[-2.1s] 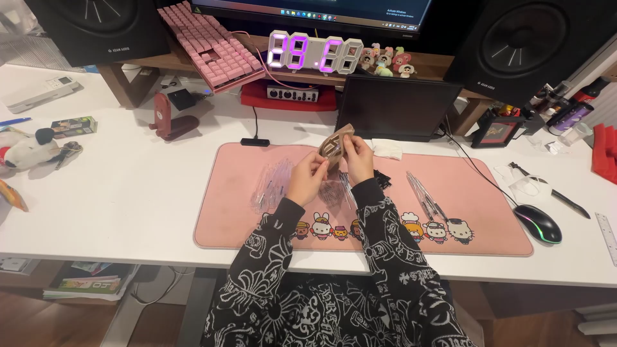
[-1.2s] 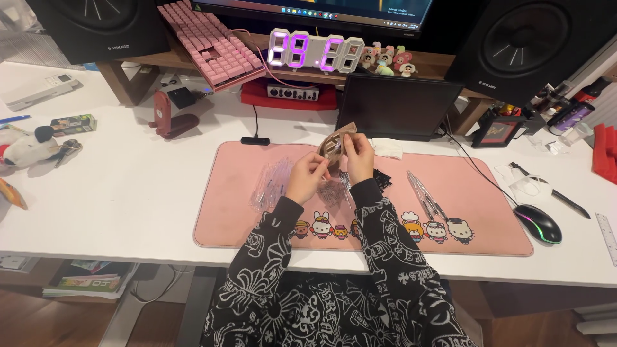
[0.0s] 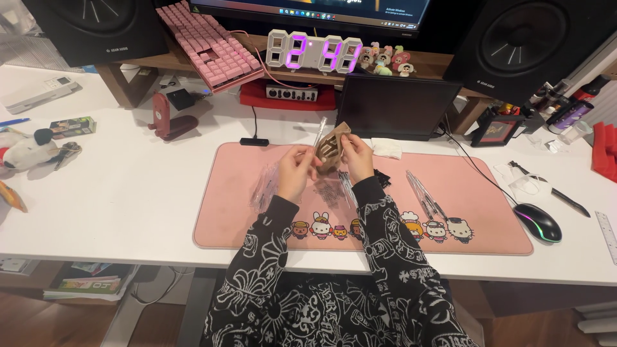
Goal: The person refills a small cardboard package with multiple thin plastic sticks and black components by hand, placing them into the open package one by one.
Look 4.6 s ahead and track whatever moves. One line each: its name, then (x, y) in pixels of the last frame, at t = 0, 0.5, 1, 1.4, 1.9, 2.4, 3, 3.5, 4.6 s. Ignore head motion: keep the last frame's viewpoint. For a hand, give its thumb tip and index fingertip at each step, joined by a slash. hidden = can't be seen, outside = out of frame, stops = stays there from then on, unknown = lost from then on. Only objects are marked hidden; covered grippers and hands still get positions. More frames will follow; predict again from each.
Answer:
clear plastic pen barrel: (317, 141) (322, 141) (333, 147) (336, 154) (313, 144) (315, 144) (328, 154) (337, 157) (339, 156)
left hand: (311, 150)/(316, 150) (317, 149)/(320, 150) (325, 158)/(323, 154) (333, 169)/(333, 167) (315, 151)/(317, 151) (316, 152)/(318, 152) (326, 160)/(328, 159) (330, 164)/(330, 160) (330, 164)/(330, 162)
right hand: (342, 136)/(339, 133) (338, 143)/(342, 126) (352, 137)/(344, 128) (341, 146)/(339, 141) (323, 180)/(321, 175) (316, 182)/(316, 173) (341, 149)/(337, 141) (359, 140)/(360, 134) (354, 143)/(355, 137)

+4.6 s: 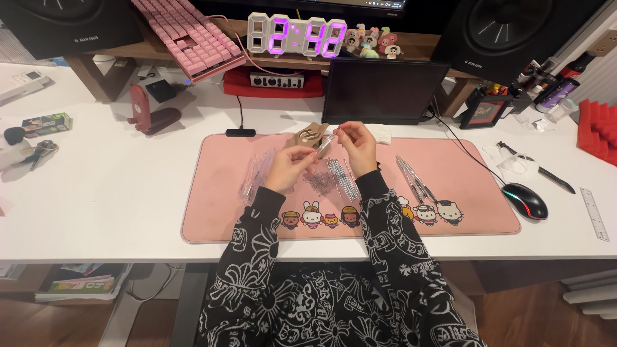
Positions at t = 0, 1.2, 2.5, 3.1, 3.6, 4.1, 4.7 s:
clear plastic pen barrel: (325, 145) (326, 144) (325, 144) (324, 144) (325, 146) (334, 147) (338, 146)
right hand: (339, 131)/(340, 125) (338, 132)/(336, 129) (337, 133)/(334, 130) (335, 134)/(333, 130) (332, 135)/(331, 129) (349, 126)/(350, 121) (358, 125)/(360, 120)

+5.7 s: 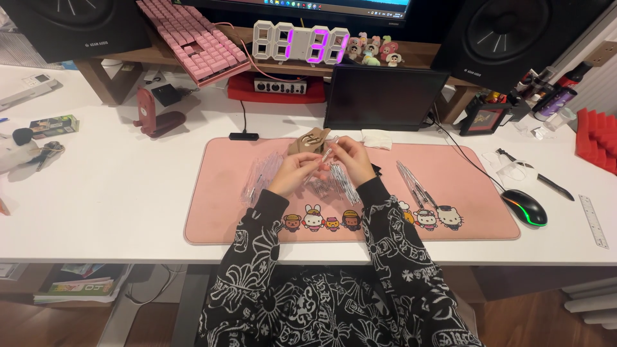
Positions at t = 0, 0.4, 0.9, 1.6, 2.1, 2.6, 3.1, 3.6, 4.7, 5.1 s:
clear plastic pen barrel: (327, 156) (329, 157) (317, 197) (327, 214) stops
thin white pen refill: hidden hidden hidden hidden (318, 211) (327, 138) (286, 134) (290, 134) (312, 127) (318, 130)
left hand: (323, 161)/(326, 157) (323, 165)/(325, 162) (315, 200)/(316, 197) (313, 222)/(315, 214) (318, 221)/(315, 213) (324, 159)/(327, 165) (287, 149)/(290, 147) (291, 150)/(293, 149) (311, 149)/(312, 148) (311, 154)/(314, 151)
right hand: (330, 145)/(329, 144) (336, 146)/(334, 145) (359, 153)/(360, 151) (353, 174)/(356, 175) (349, 173)/(357, 170) (327, 141)/(326, 141) (325, 131)/(331, 122) (318, 130)/(321, 127) (310, 141)/(309, 133) (316, 137)/(312, 139)

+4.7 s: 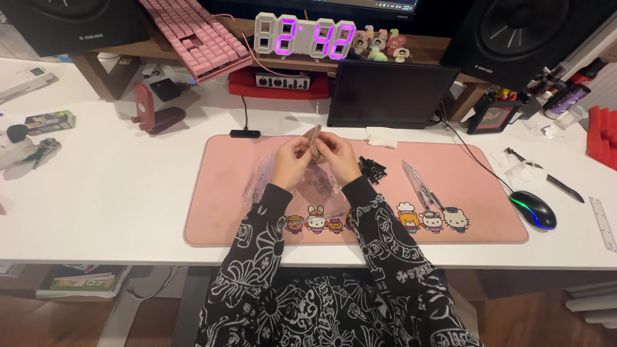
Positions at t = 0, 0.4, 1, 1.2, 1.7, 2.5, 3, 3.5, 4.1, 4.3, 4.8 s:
thin white pen refill: (316, 125) (322, 128) (324, 128) (325, 130) (321, 130) (322, 131) (324, 135) (322, 138) (319, 145) (321, 149) (319, 150)
right hand: (314, 140)/(312, 131) (320, 136)/(316, 137) (319, 133)/(316, 135) (326, 134)/(320, 136) (316, 137)/(311, 136) (318, 135)/(314, 136) (324, 133)/(320, 134) (321, 135)/(317, 135) (323, 135)/(319, 136) (331, 131)/(326, 132) (332, 132)/(327, 132)

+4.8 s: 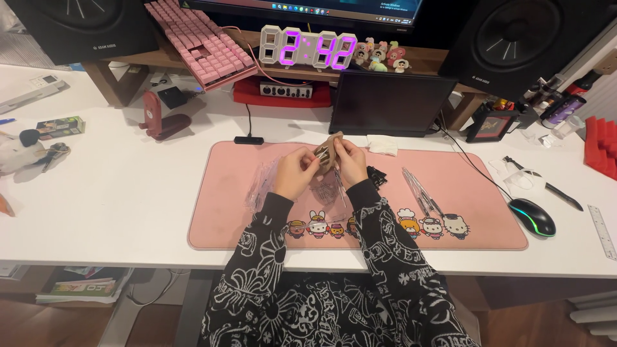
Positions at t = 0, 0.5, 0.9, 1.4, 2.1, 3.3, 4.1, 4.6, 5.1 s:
thin white pen refill: (321, 156) (304, 143) (301, 144) (301, 143) (326, 140) stops
left hand: (319, 161)/(316, 162) (302, 141)/(300, 138) (311, 145)/(310, 145) (290, 140)/(292, 141) (318, 160)/(320, 158) stops
right hand: (333, 139)/(328, 139) (321, 143)/(318, 143) (319, 144)/(317, 145) (325, 142)/(323, 142) stops

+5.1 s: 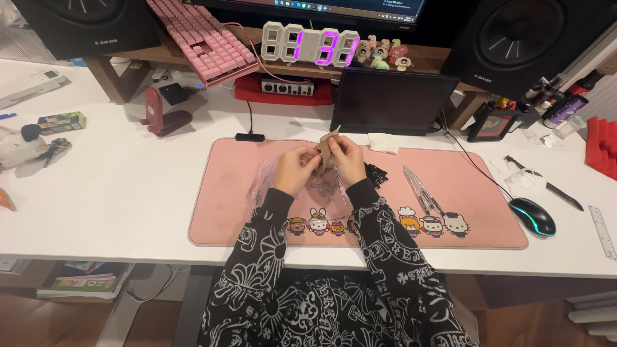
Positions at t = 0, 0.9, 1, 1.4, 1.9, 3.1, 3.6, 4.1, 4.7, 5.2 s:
thin white pen refill: (330, 139) (328, 146) (328, 147) (331, 139) (331, 138) (321, 145) (313, 143) (308, 141) (294, 138) (305, 145)
left hand: (319, 158)/(320, 154) (320, 159)/(324, 158) (320, 159)/(324, 157) (320, 159)/(323, 156) (320, 159)/(321, 154) (313, 152)/(311, 144) (305, 141)/(303, 136) (308, 139)/(311, 139) (290, 134)/(293, 132) (307, 138)/(312, 142)
right hand: (328, 138)/(326, 142) (334, 135)/(331, 139) (335, 135)/(331, 139) (330, 137)/(327, 140) (328, 138)/(325, 141) (338, 132)/(334, 135) (337, 134)/(333, 135) (330, 137)/(328, 139) (340, 136)/(333, 133) (336, 139)/(333, 126)

